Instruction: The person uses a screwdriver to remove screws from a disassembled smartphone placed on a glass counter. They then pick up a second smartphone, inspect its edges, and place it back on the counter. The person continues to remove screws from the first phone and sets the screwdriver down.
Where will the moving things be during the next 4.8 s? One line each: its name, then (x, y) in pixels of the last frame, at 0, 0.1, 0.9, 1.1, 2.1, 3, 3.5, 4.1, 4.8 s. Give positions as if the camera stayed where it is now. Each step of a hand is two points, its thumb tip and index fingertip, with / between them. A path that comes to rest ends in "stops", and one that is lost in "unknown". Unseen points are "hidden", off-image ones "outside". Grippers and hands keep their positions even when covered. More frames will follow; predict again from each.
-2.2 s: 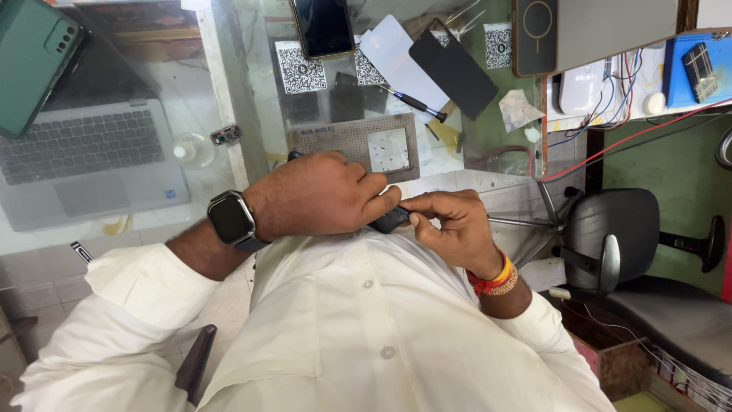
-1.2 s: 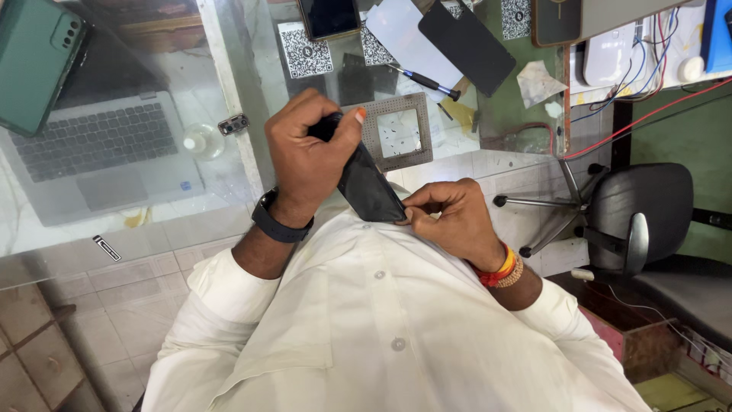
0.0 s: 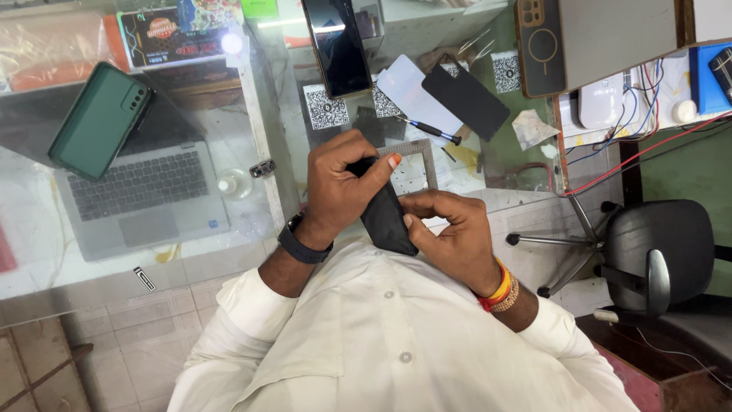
black smartphone with back cover removed: (383, 213) (386, 214) (391, 219) (391, 219) (398, 218) (409, 185) (400, 178) (395, 196) (387, 213)
left hand: (395, 157)/(376, 167) (398, 158)/(379, 167) (412, 165)/(389, 170) (410, 157)/(388, 172) (411, 154)/(393, 176) (422, 197)/(398, 133) (419, 207)/(393, 138) (396, 218)/(393, 159) (379, 232)/(395, 179)
right hand: (408, 218)/(405, 203) (408, 214)/(403, 196) (411, 204)/(409, 199) (412, 204)/(411, 196) (417, 198)/(413, 184) (444, 175)/(443, 171) (438, 183)/(436, 165) (434, 214)/(424, 196) (421, 233)/(411, 223)

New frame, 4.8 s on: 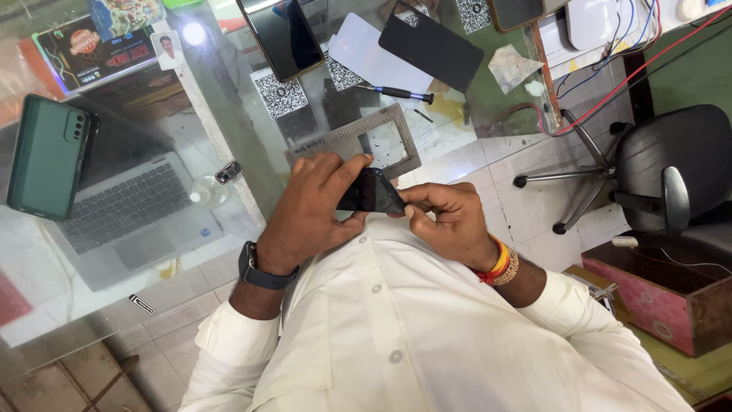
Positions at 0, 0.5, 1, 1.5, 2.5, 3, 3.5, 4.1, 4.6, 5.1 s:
black smartphone with back cover removed: (368, 192) (302, 176) (312, 184) (321, 190) (322, 186) (323, 186) (324, 182) (323, 140) (330, 129) (335, 125)
left hand: (364, 214)/(368, 156) (246, 174)/(329, 106) (239, 166)/(346, 113) (255, 173)/(356, 125) (255, 156)/(359, 121) (257, 158)/(362, 122) (255, 156)/(358, 116) (282, 115)/(302, 113) (335, 124)/(309, 101) (349, 134)/(312, 94)
right hand: (409, 207)/(396, 198) (384, 194)/(371, 157) (415, 185)/(408, 191) (405, 185)/(406, 187) (382, 200)/(386, 195) (380, 202)/(384, 197) (373, 224)/(384, 196) (378, 175)/(366, 160) (384, 162)/(378, 152) (388, 158)/(384, 145)

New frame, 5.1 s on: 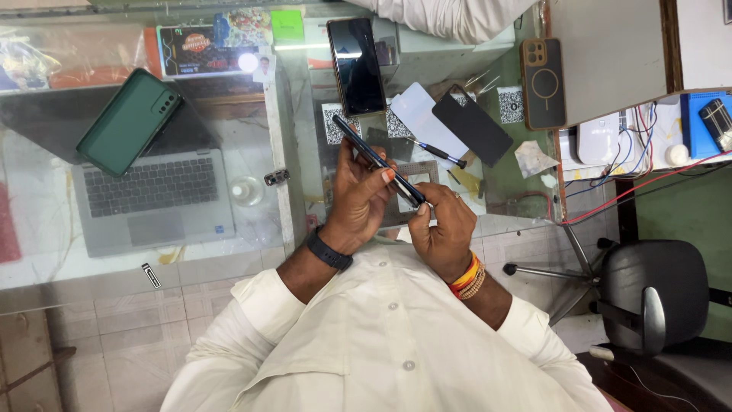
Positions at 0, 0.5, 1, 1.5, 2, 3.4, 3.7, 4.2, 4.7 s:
black smartphone with back cover removed: (381, 162) (365, 160) (412, 178) (387, 221) (373, 205) (382, 218) (389, 227) (386, 236) (379, 235)
left hand: (390, 174)/(365, 134) (365, 163)/(360, 134) (344, 170)/(362, 186) (369, 204)/(382, 195) (358, 209)/(365, 191) (350, 220)/(356, 202) (352, 229)/(364, 220) (354, 242)/(360, 235) (345, 243)/(360, 229)
right hand: (420, 202)/(419, 189) (406, 211)/(413, 185) (437, 179)/(436, 169) (399, 204)/(395, 201) (377, 196)/(377, 188) (387, 226)/(382, 182) (405, 228)/(383, 192) (408, 236)/(374, 202) (397, 224)/(363, 201)

